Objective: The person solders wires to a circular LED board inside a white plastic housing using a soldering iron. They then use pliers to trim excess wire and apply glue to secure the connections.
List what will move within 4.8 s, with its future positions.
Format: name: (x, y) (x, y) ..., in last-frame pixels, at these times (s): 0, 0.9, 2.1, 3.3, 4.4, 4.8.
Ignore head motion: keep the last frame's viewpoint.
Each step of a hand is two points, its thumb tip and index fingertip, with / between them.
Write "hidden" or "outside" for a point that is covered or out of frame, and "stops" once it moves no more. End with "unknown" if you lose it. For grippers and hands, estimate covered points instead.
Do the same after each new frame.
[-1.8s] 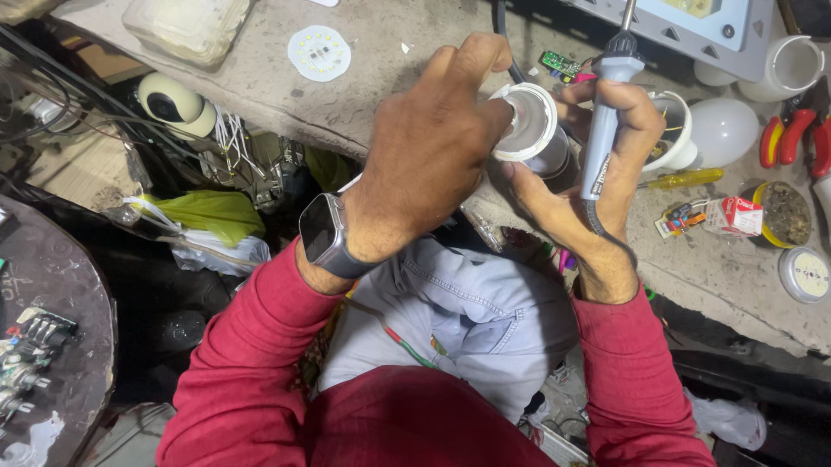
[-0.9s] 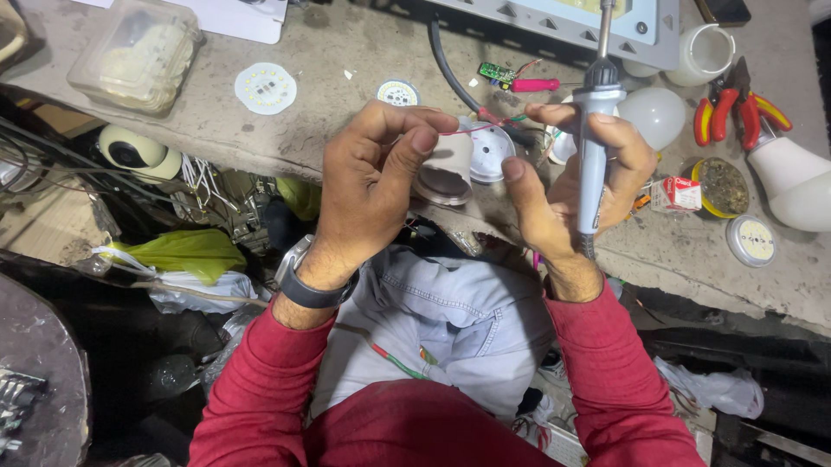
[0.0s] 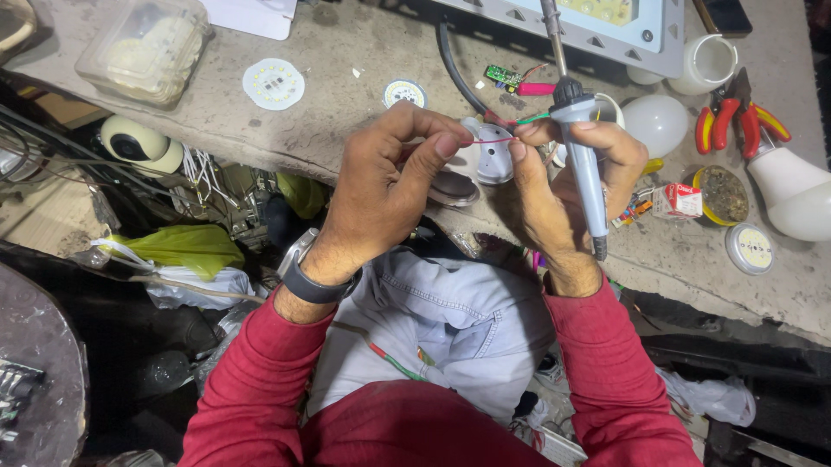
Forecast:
grey-blue soldering iron: (575, 119) (533, 176) (576, 114) (569, 116) (573, 114) (579, 111)
white plastic bulb housing: (454, 175) (454, 175) (467, 165) (469, 168) (482, 170) (486, 163)
thin red and white wire: (488, 140) (452, 129) (447, 175) (456, 166) hidden hidden
left hand: (448, 138)/(455, 137) (416, 138)/(425, 147) (441, 198)/(435, 188) (452, 178)/(440, 176) (441, 190)/(448, 173) (446, 186)/(451, 168)
right hand: (517, 145)/(577, 135) (445, 207)/(524, 187) (459, 205)/(569, 140) (455, 211)/(563, 143) (456, 213)/(572, 139) (460, 206)/(573, 133)

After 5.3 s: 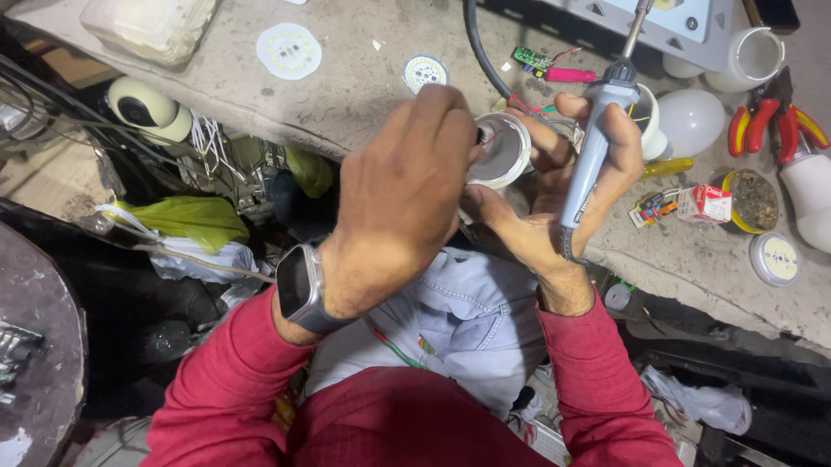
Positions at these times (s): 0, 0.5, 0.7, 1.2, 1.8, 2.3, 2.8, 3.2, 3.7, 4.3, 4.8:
grey-blue soldering iron: (610, 99) (684, 118) (698, 92) (680, 78) (706, 110) (621, 111) (610, 106) (599, 101) (591, 100) (601, 98) (604, 99)
white plastic bulb housing: (499, 149) (513, 161) (509, 161) (510, 162) (506, 165) (501, 155) (498, 150) (490, 146) (488, 146) (497, 145) (499, 145)
thin red and white wire: (484, 145) (526, 168) (525, 176) (520, 182) (510, 170) (483, 159) (484, 143) (482, 138) (477, 138) hidden hidden
left hand: (465, 161)/(463, 138) (491, 183)/(483, 173) (492, 190)/(486, 180) (493, 196)/(491, 185) (489, 185)/(486, 170) (470, 183)/(456, 179) (485, 157)/(468, 153) (478, 149)/(465, 147) (477, 150)/(464, 148) (481, 144)/(467, 143) (482, 140)/(472, 140)
right hand: (474, 194)/(602, 127) (565, 196)/(691, 140) (585, 170)/(707, 110) (569, 167)/(697, 88) (536, 207)/(699, 133) (477, 194)/(610, 130) (468, 187)/(597, 132) (455, 177)/(590, 127) (453, 182)/(585, 124) (462, 180)/(592, 123) (462, 180)/(595, 122)

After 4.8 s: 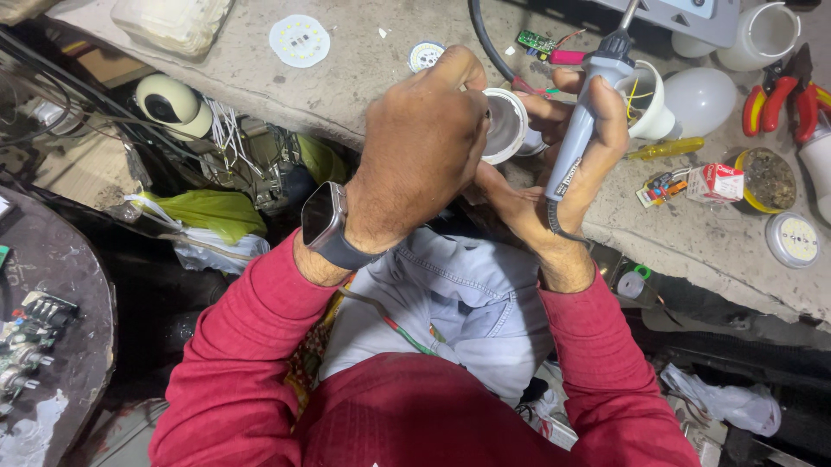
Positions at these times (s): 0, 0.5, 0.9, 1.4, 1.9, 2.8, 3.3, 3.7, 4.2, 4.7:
grey-blue soldering iron: (605, 74) (601, 75) (602, 76) (787, 206) outside (826, 335) (824, 331) (819, 328) outside outside
white plastic bulb housing: (501, 125) (501, 128) (501, 129) (493, 132) (470, 137) (469, 138) (469, 140) (477, 141) (490, 142) (509, 130)
thin red and white wire: hidden hidden (383, 261) (397, 231) (404, 229) (402, 232) (401, 234) (404, 237) (409, 236) (401, 248)
left hand: (484, 120)/(475, 121) (480, 123)/(474, 122) (465, 124)/(461, 123) (470, 131)/(460, 120) (468, 138)/(462, 135) (467, 138)/(459, 133) (465, 135)/(456, 133) (470, 133)/(459, 135) (476, 143)/(472, 136) (475, 118)/(475, 108)
right hand: (467, 162)/(595, 96) (462, 163)/(592, 100) (463, 169)/(591, 102) (718, 245)/(812, 221) outside outside outside outside outside outside

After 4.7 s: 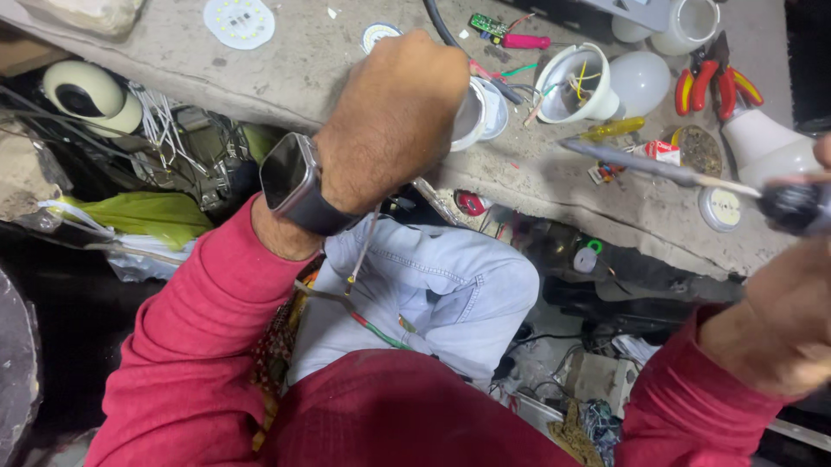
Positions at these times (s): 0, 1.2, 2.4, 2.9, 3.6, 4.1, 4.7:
grey-blue soldering iron: (795, 208) (528, 75) (533, 60) (528, 64) (523, 64) (521, 68) (516, 69)
white plastic bulb housing: (467, 114) (456, 102) (457, 104) stops
thin red and white wire: (366, 240) (368, 207) (364, 205) stops
left hand: (433, 102)/(432, 92) (424, 95)/(422, 80) (420, 95)/(420, 79) (420, 94)/(418, 82) (423, 93)/(421, 82) (436, 91)/(425, 81) (429, 92)/(430, 75)
right hand: (821, 215)/(810, 151) (517, 85)/(550, 83) (511, 72)/(526, 61) (504, 78)/(522, 69) (499, 79)/(514, 63) (495, 84)/(507, 62) (497, 85)/(518, 47)

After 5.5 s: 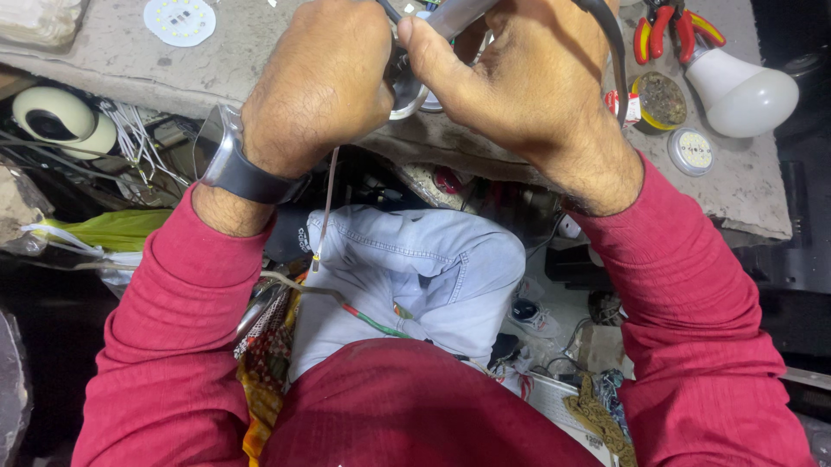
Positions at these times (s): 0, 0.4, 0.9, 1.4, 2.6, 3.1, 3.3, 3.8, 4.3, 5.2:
grey-blue soldering iron: (444, 22) (442, 19) (447, 25) (459, 35) (565, 107) (779, 241) (734, 237) (728, 231) (725, 231) (722, 225)
white plastic bulb housing: (405, 84) (405, 85) (407, 88) (406, 87) (404, 100) (384, 94) (385, 100) stops
thin red and white wire: (328, 195) (328, 194) (331, 203) (330, 204) (328, 227) (342, 202) (349, 212) stops
left hand: (378, 74)/(374, 56) (372, 72)/(367, 63) (374, 82)/(368, 73) (374, 82)/(363, 74) (375, 97)/(368, 93) (378, 101)/(360, 111) (374, 111)/(361, 113) (376, 109)/(369, 105) stops
right hand: (421, 40)/(441, 11) (420, 40)/(432, 15) (428, 43)/(445, 25) (436, 47)/(465, 37) (565, 146)/(602, 116) (810, 258)/(770, 242) (761, 245)/(740, 247) (748, 237)/(732, 244) (745, 235)/(733, 241) (744, 227)/(738, 233)

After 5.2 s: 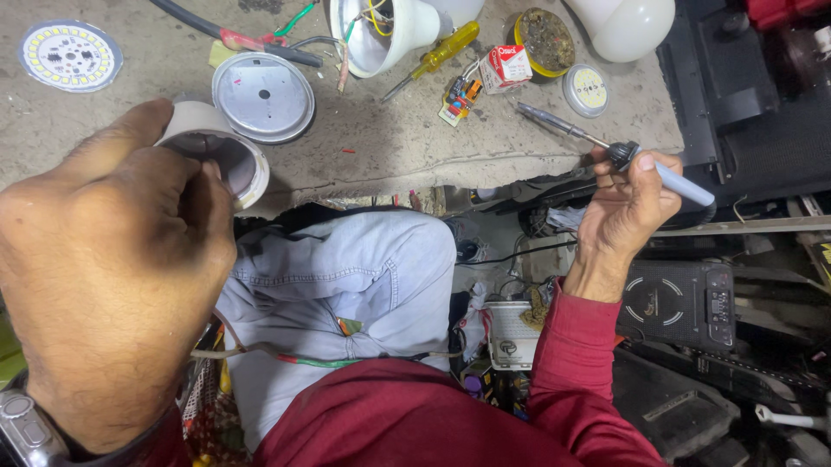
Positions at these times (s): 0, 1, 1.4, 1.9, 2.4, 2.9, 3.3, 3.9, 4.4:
grey-blue soldering iron: (627, 157) (650, 41) (349, 71) (249, 47) (240, 51) (232, 55) (227, 57) (227, 55) (386, 68)
white plastic bulb housing: (217, 153) (242, 111) (238, 107) (235, 103) (238, 103) (235, 108) (235, 108) (239, 108) (242, 107)
thin red and white wire: (229, 330) (220, 308) (217, 300) (209, 292) (207, 287) (201, 292) (201, 291) (202, 295) (200, 299)
left hand: (206, 175)/(193, 172) (186, 119)/(171, 117) (184, 114)/(163, 108) (179, 106)/(160, 102) (185, 108)/(158, 89) (183, 105)/(161, 87) (185, 107)/(161, 86) (185, 105)/(166, 91) (175, 108)/(158, 101)
right hand: (647, 156)/(642, 160) (615, 76)/(624, 85) (337, 94)/(410, 60) (225, 80)/(291, 35) (220, 91)/(281, 38) (210, 96)/(270, 50) (204, 100)/(265, 50) (207, 97)/(267, 44) (392, 114)/(437, 58)

